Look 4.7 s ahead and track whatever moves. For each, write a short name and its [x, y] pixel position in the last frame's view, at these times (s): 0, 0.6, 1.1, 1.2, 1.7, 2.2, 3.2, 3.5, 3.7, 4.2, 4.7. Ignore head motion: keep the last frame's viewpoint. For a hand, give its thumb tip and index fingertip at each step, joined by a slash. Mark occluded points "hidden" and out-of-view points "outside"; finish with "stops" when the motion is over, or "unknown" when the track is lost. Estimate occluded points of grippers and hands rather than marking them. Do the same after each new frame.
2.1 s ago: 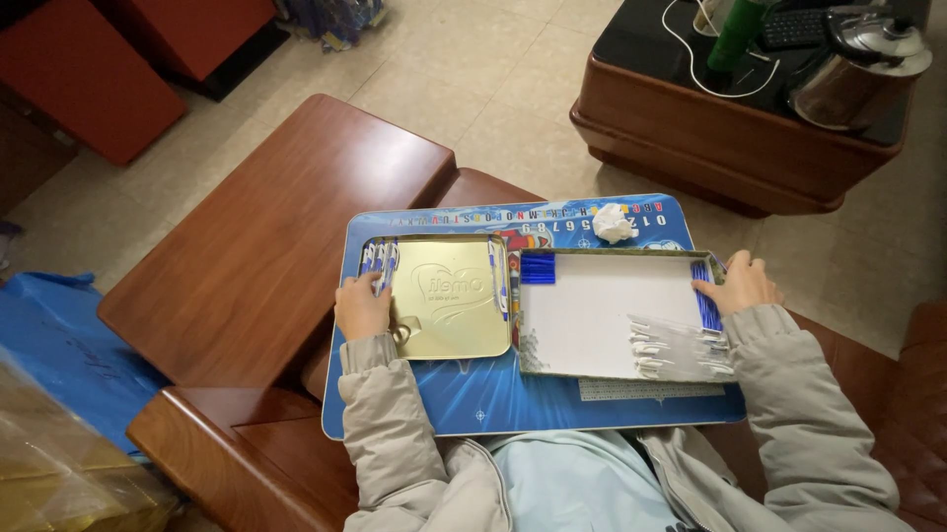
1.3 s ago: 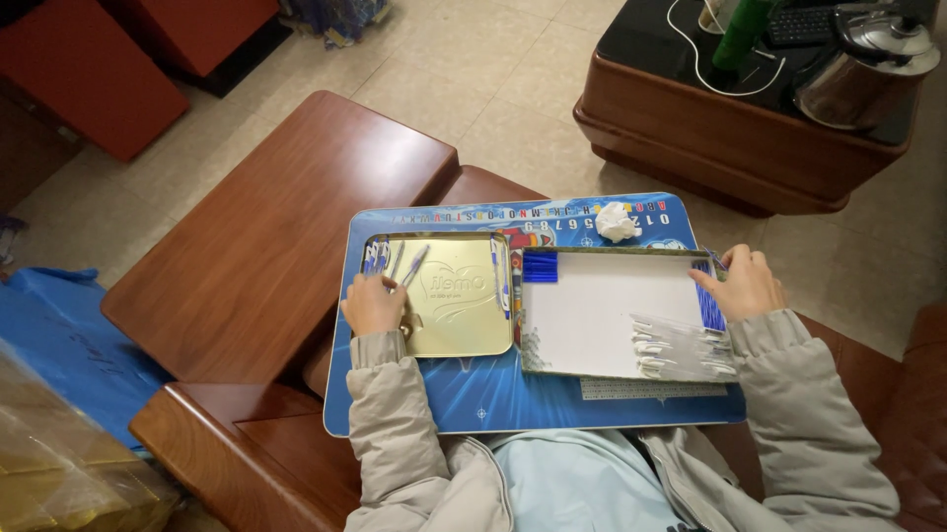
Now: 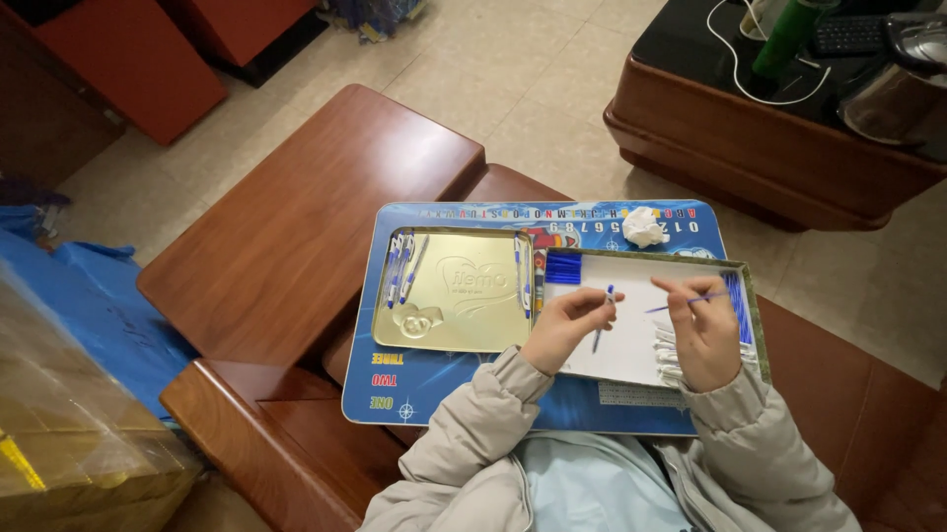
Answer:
clear pen with white clip: [604, 316] [607, 309] [608, 310] [608, 312] [610, 318] [622, 332] [623, 409] [620, 402] [609, 367] [623, 282] [637, 287]
thin blue ink refill: [687, 301] [653, 338] [663, 314] [666, 317] [662, 318] [679, 313] [570, 259] [591, 256] [610, 276] [686, 275] [686, 272]
short blue pen plunger: hidden hidden hidden hidden hidden [641, 321] [565, 268] [564, 262] hidden hidden hidden
left hand: [615, 309]/[617, 298] [600, 292]/[589, 283] [619, 320]/[614, 301] [619, 321]/[614, 303] [624, 327]/[622, 302] [633, 348]/[632, 318] [637, 411]/[652, 399] [633, 399]/[648, 385] [614, 344]/[630, 322] [601, 308]/[603, 302] [595, 304]/[597, 293]
right hand: [675, 294]/[657, 277] [624, 319]/[611, 307] [633, 309]/[624, 304] [634, 307]/[623, 307] [636, 308]/[621, 312] [652, 308]/[644, 305] [575, 274]/[575, 270] [592, 265]/[590, 262] [594, 283]/[591, 288] [651, 291]/[647, 278] [652, 287]/[653, 273]

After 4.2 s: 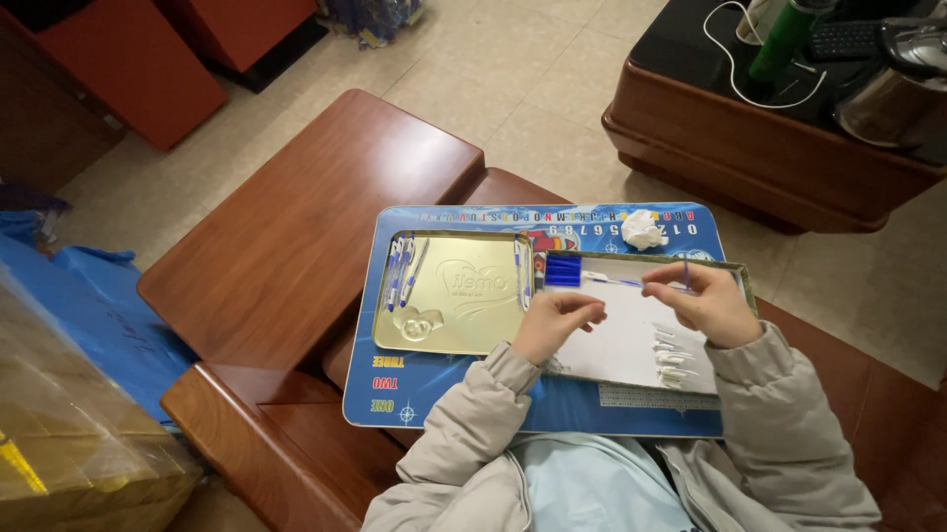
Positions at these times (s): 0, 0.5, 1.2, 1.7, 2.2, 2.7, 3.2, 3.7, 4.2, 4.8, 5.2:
clear pen with white clip: [624, 282] [638, 286] [749, 223] [716, 342] [704, 346] hidden hidden hidden hidden hidden hidden
thin blue ink refill: [687, 275] [686, 271] [829, 227] [776, 307] [744, 357] [749, 329] [744, 305] [741, 286] [756, 277] [627, 329] [599, 340]
thin blue ink refill: hidden [621, 290] [629, 295] [611, 280] [620, 277] [645, 315] [649, 319] [648, 318] [650, 317] [543, 234] [549, 237]
left hand: [603, 308]/[605, 302] [597, 304]/[598, 293] [615, 327]/[623, 323] [608, 310]/[616, 314] [612, 314]/[618, 318] [619, 337]/[622, 336] [620, 340]/[622, 341] [618, 339]/[620, 342] [620, 337]/[621, 340] [552, 267]/[560, 267] [552, 268]/[561, 267]
right hand: [652, 291]/[648, 278] [653, 287]/[653, 273] [769, 230]/[746, 215] [744, 356]/[734, 344] [729, 376]/[724, 369] [718, 329]/[702, 313] [727, 289]/[722, 279] [733, 284]/[735, 284] [745, 278]/[745, 272] [609, 335]/[603, 325] [555, 363]/[554, 356]

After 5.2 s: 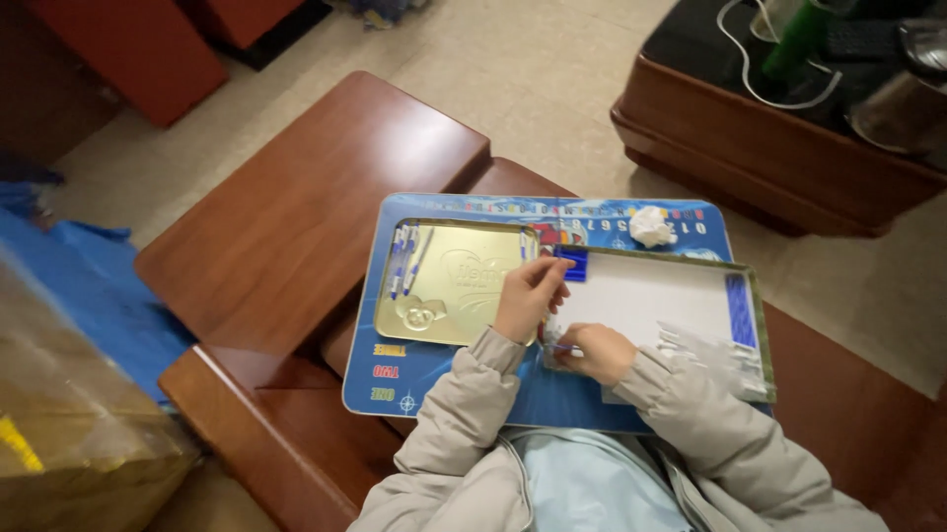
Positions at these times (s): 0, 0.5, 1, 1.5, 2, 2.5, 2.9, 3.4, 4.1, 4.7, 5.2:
clear pen with white clip: [419, 262] [419, 262] [419, 262] [419, 262] [419, 262] [419, 262] [427, 249] [436, 262] [612, 311] [636, 312] [622, 310]
thin blue ink refill: [603, 337] [569, 348] [645, 298] hidden hidden hidden hidden [752, 264] [668, 300] [665, 317] [663, 334]
thin blue ink refill: [559, 232] [560, 229] [623, 283] [739, 286] [736, 295] hidden hidden hidden hidden hidden hidden
left hand: [561, 263]/[571, 263] [565, 264]/[572, 264] [606, 311]/[607, 309] [478, 259]/[479, 270] [460, 259]/[462, 267] [442, 270]/[439, 267] [433, 271]/[420, 256] [427, 269]/[421, 272] [617, 322]/[608, 304] [608, 314]/[627, 312] [612, 297]/[614, 286]
right hand: [558, 358]/[556, 351] [558, 359]/[555, 350] [614, 289]/[608, 283] [730, 290]/[740, 302] [726, 302]/[746, 316] [734, 296]/[762, 292] [734, 292]/[758, 289] [740, 275]/[747, 285] [655, 310]/[639, 300] [662, 309]/[655, 289] [637, 315]/[628, 299]

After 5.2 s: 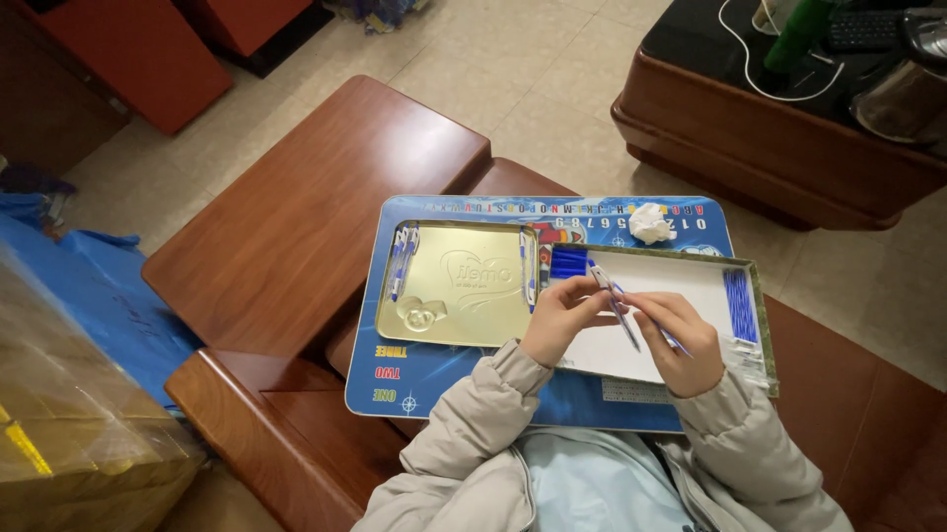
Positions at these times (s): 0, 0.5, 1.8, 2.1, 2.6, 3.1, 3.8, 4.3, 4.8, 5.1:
clear pen with white clip: [614, 306] [619, 308] [630, 338] [605, 338] [617, 389] [615, 396] [587, 285] [633, 286] [687, 223] [728, 252]
thin blue ink refill: [660, 330] [679, 321] [716, 307] [724, 286] [599, 248] [613, 264] [635, 291] hidden hidden hidden
thin blue ink refill: hidden hidden hidden hidden hidden hidden hidden [617, 291] [620, 280] [609, 272]
short blue pen plunger: hidden hidden [662, 326] [653, 299] [574, 258] [570, 263] hidden hidden hidden hidden
left hand: [610, 293]/[612, 282] [623, 313]/[621, 291] [620, 340]/[631, 338] [595, 334]/[605, 352] [604, 385]/[608, 395] [603, 393]/[611, 403] [572, 265]/[573, 261] [604, 313]/[609, 314] stops
right hand: [633, 310]/[624, 295] [649, 309]/[630, 303] [682, 313]/[667, 321] [677, 282]/[669, 298] [590, 260]/[590, 254] [580, 272]/[580, 266] [619, 306]/[609, 306] [654, 282]/[646, 273] [680, 231]/[681, 223] [732, 257]/[720, 230]

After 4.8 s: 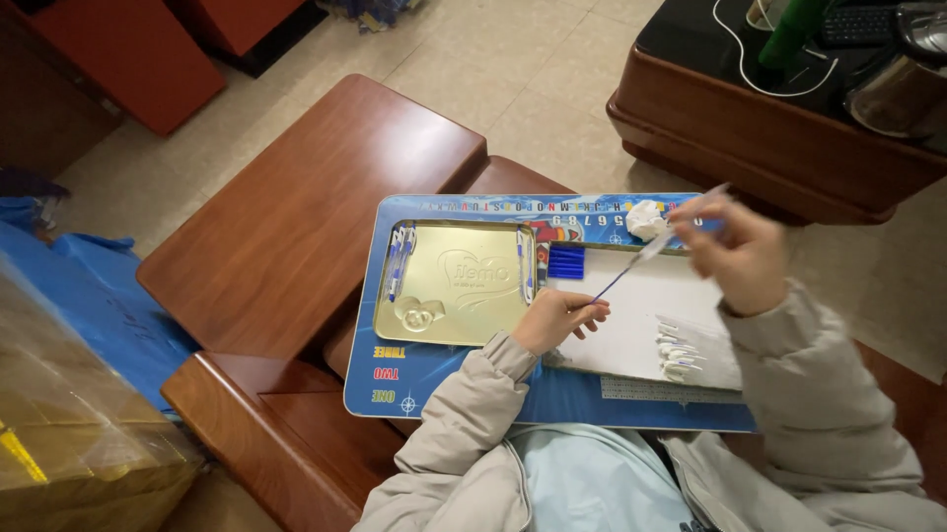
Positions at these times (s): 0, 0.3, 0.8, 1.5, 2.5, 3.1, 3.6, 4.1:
clear pen with white clip: [684, 219] [725, 247] [702, 333] hidden hidden hidden hidden hidden
thin blue ink refill: hidden hidden [716, 327] [699, 304] [569, 346] hidden hidden hidden
thin blue ink refill: [617, 276] [606, 269] [600, 267] [618, 282] [552, 232] [564, 237] [665, 283] [738, 277]
left hand: [602, 310]/[608, 309] [600, 303]/[606, 307] [598, 301]/[607, 306] [601, 310]/[605, 314] [563, 264]/[572, 275] [572, 265]/[569, 295] [599, 305]/[601, 295] [594, 306]/[597, 299]
right hand: [677, 227]/[678, 219] [728, 253]/[716, 226] [709, 342]/[709, 342] [685, 311]/[675, 290] [562, 361]/[555, 355] [565, 345]/[558, 343] [667, 283]/[668, 272] [727, 274]/[743, 286]

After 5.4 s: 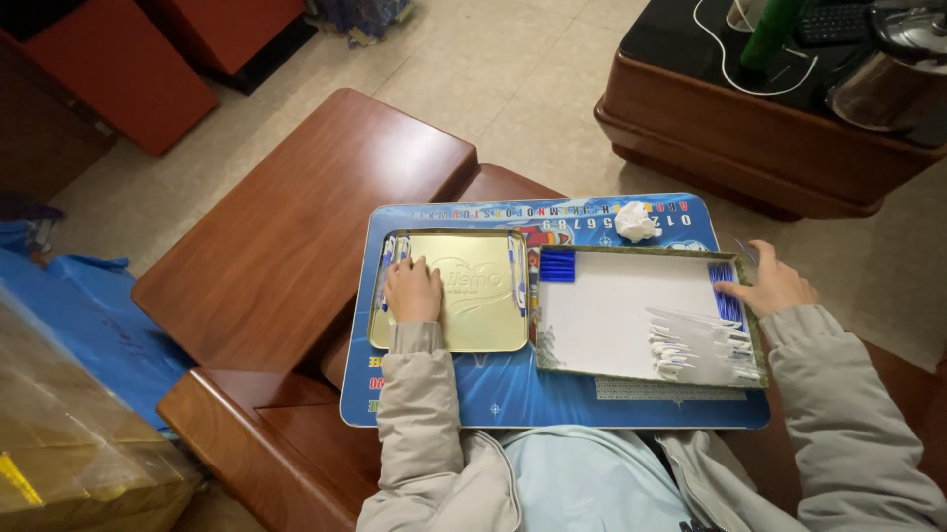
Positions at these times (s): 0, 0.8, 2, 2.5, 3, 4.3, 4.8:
clear pen with white clip: [402, 256] [571, 281] [607, 306] [604, 301] [610, 309] [627, 399] [628, 405]
thin blue ink refill: [746, 254] hidden [653, 331] [658, 303] [664, 298] [718, 287] [575, 240]
short blue pen plunger: hidden hidden hidden hidden hidden [665, 311] [560, 250]
left hand: [436, 269]/[425, 262] [569, 297]/[575, 281] [603, 296]/[599, 281] [611, 311]/[606, 289] [612, 315]/[609, 296] [638, 394]/[653, 394] [641, 402]/[655, 400]
right hand: [714, 286]/[752, 246] [710, 277]/[694, 263] [619, 310]/[609, 298] [621, 300]/[619, 290] [635, 295]/[622, 300] [694, 295]/[693, 313] [574, 242]/[577, 243]

